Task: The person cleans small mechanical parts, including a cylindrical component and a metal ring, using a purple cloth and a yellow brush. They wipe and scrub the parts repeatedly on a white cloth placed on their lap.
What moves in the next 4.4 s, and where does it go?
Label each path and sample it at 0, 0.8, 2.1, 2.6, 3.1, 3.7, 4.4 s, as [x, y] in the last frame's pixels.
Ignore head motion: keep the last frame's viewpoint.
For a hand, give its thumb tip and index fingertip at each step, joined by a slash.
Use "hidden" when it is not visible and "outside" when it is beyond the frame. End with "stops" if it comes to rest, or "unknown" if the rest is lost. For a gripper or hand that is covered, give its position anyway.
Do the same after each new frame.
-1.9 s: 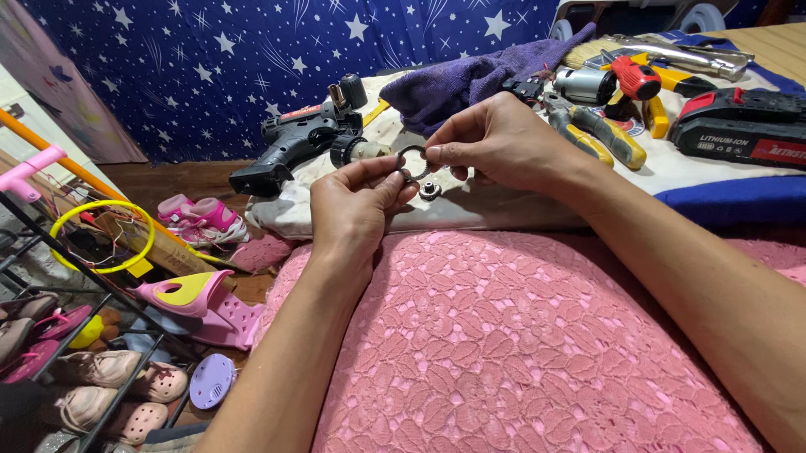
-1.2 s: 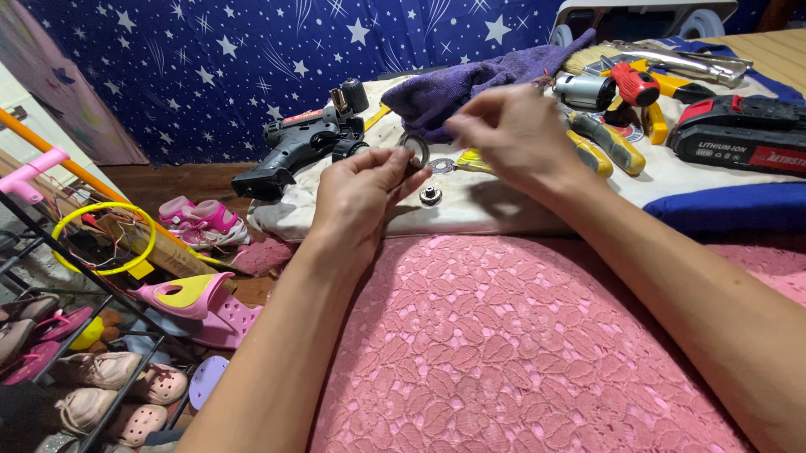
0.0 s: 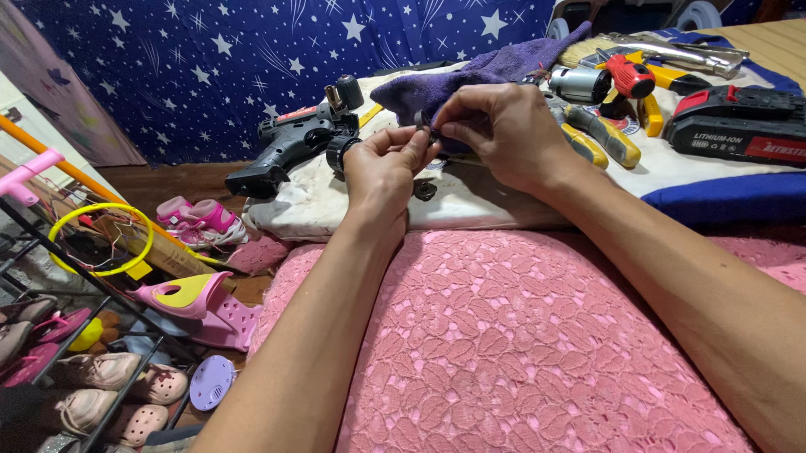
metal ring: [423, 123] [423, 123] [378, 124] [375, 121] [376, 127] [388, 127] [299, 119]
yellow brush: [370, 115] [370, 115] [370, 115] hidden hidden [385, 108] [366, 82]
purple cloth: [451, 86] [448, 90] [409, 77] stops
left hand: [423, 132]/[425, 132] [418, 129]/[423, 132] [368, 124]/[383, 129] [364, 124]/[380, 129] [366, 127]/[381, 131] [380, 127]/[391, 135] [283, 126]/[316, 119]
right hand: [445, 129]/[442, 121] [465, 92]/[457, 85] [411, 132]/[400, 106] [398, 151]/[382, 133] [397, 156]/[366, 123] [408, 141]/[410, 114] [405, 77]/[416, 112]

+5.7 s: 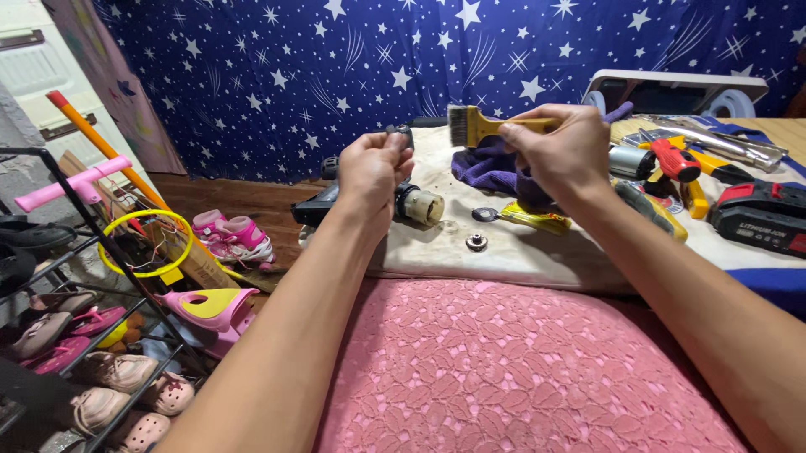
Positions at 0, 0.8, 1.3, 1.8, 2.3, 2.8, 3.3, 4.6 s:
metal ring: [399, 137] [451, 143] [452, 149] [462, 143] [467, 145] [465, 134] [465, 140] [459, 139]
yellow brush: [485, 126] [509, 135] [508, 136] [516, 143] [519, 140] [516, 136] [524, 128] [520, 119]
left hand: [397, 136]/[403, 139] [448, 152]/[455, 143] [449, 156]/[457, 145] [455, 159]/[472, 137] [465, 153]/[477, 136] [462, 124]/[475, 150] [466, 136]/[468, 158] [460, 121]/[464, 151]
right hand: [503, 127]/[506, 126] [513, 115]/[511, 123] [508, 119]/[509, 122] [538, 108]/[529, 125] [531, 113]/[524, 121] [522, 114]/[518, 121] [533, 107]/[530, 115] [529, 108]/[521, 108]

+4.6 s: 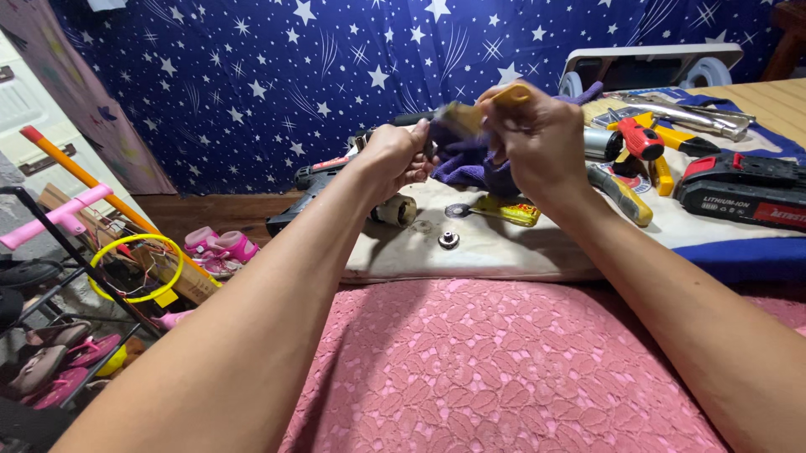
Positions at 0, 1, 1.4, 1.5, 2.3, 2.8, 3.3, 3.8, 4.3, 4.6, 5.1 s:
metal ring: [427, 138] [426, 163] [436, 180] [430, 182] [435, 202] [437, 201] [430, 204] [438, 205] [433, 203] [428, 204] [426, 207]
yellow brush: [471, 116] [465, 153] [455, 165] stops
yellow grease packet: [506, 211] [506, 211] [506, 211] [506, 211] [506, 211] [506, 211] [506, 211] [506, 211] [506, 211] [506, 211] [487, 205]
left hand: [426, 121]/[433, 150] [411, 153]/[431, 152] [422, 169]/[445, 178] [418, 179]/[430, 175] [426, 195]/[436, 193] [441, 214]/[440, 192] [417, 193]/[439, 203] [430, 196]/[446, 200] [425, 195]/[438, 199] [419, 199]/[426, 185] [408, 204]/[421, 189]
right hand: [483, 103]/[476, 103] [486, 157]/[470, 134] [461, 153]/[458, 148] [460, 162]/[452, 159] [444, 199]/[448, 197] [445, 204]/[456, 212] [439, 201]/[447, 207] [444, 203]/[449, 205] [443, 172]/[451, 176] [492, 172]/[492, 159] [487, 220]/[503, 192]

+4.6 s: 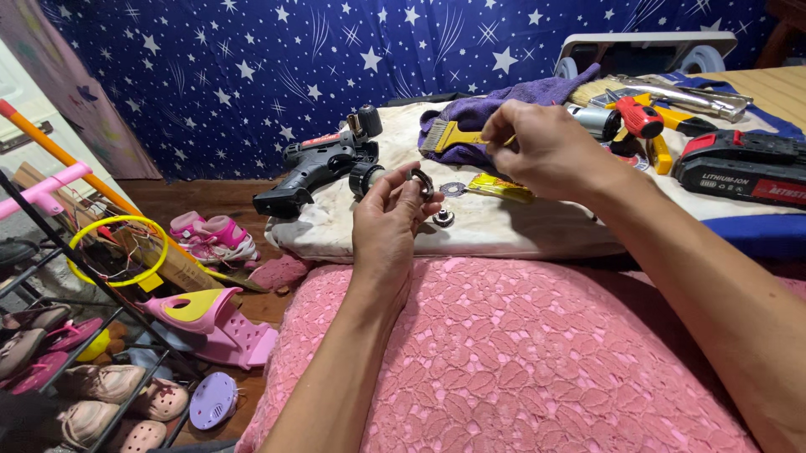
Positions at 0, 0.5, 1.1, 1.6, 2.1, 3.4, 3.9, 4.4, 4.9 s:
yellow grease packet: [500, 187] [483, 183] [468, 165] [464, 175] [472, 139] [443, 173] [446, 168] stops
left hand: [412, 178]/[420, 164] [401, 183]/[414, 168] [397, 174]/[421, 179] [396, 176]/[423, 168] [401, 179]/[421, 176] [415, 177]/[433, 181] stops
right hand: [487, 150]/[488, 136] [483, 200]/[498, 171] [459, 160]/[455, 165] [446, 172]/[442, 181] [450, 143]/[463, 170] [435, 178]/[462, 185] [441, 179]/[458, 185] [442, 185]/[450, 170] [443, 181]/[446, 166]

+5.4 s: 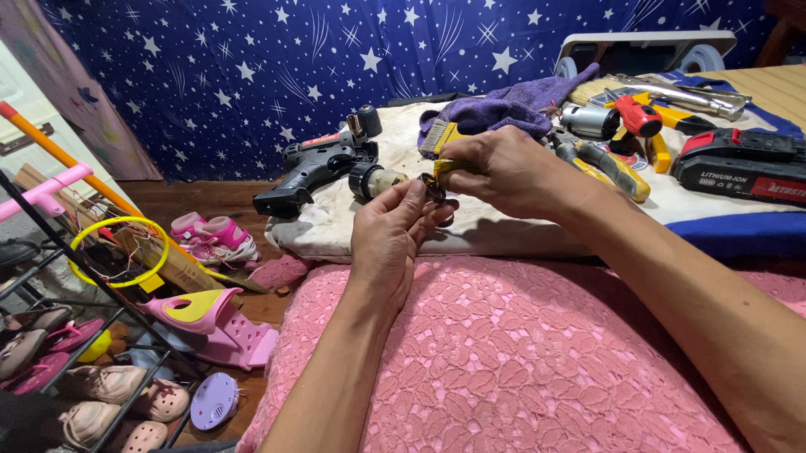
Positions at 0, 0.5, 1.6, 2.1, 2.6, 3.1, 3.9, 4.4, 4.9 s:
metal ring: [432, 187] [434, 188] [412, 183] [415, 185] [420, 185] [415, 184] [412, 183] [410, 183] [395, 186]
yellow grease packet: [445, 167] [442, 177] [480, 203] stops
left hand: [413, 181]/[433, 185] [420, 189]/[427, 179] [392, 170]/[414, 181] [396, 171]/[415, 182] [398, 178]/[414, 170] [405, 182]/[412, 167] [423, 196]/[404, 166] [401, 187]/[400, 173] [388, 195]/[387, 167]
right hand: [442, 179]/[443, 167] [445, 187]/[440, 169] [439, 176]/[414, 176] [437, 176]/[423, 175] [431, 164]/[419, 183] [430, 167]/[428, 189] [432, 172]/[422, 196] [433, 162]/[418, 186] [418, 170]/[398, 192]

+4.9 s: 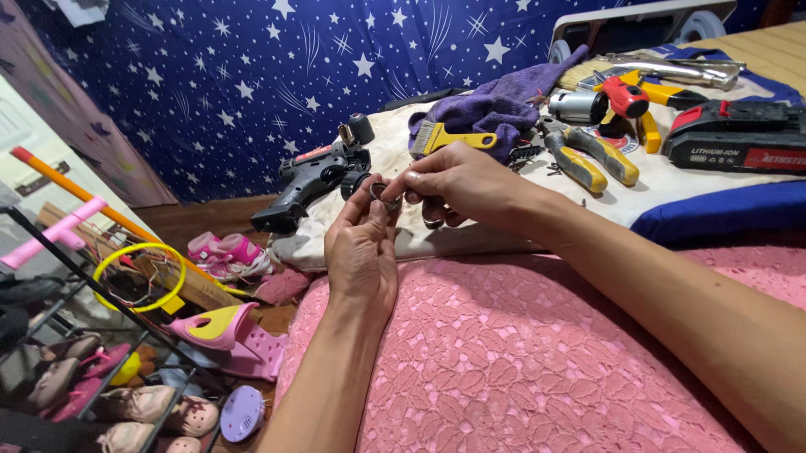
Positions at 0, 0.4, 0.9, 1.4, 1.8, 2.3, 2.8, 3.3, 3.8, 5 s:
metal ring: [385, 194] [385, 190] [388, 195] [387, 195] [387, 194] [382, 192] [381, 188] [375, 186] [363, 187] [389, 211]
left hand: [379, 204]/[376, 176] [389, 206]/[377, 173] [397, 211]/[377, 176] [398, 216]/[375, 180] [399, 213]/[376, 180] [382, 199]/[376, 177] [373, 196]/[377, 179] [356, 186]/[385, 188] [342, 184]/[371, 188] [331, 193]/[336, 184]
right hand: [404, 177]/[387, 200] [397, 181]/[386, 203] [405, 175]/[388, 197] [407, 179]/[393, 199] [402, 170]/[391, 190] [401, 160]/[377, 189] [411, 145]/[394, 176] [405, 146]/[391, 182] [401, 181]/[401, 175] [392, 216]/[392, 176]

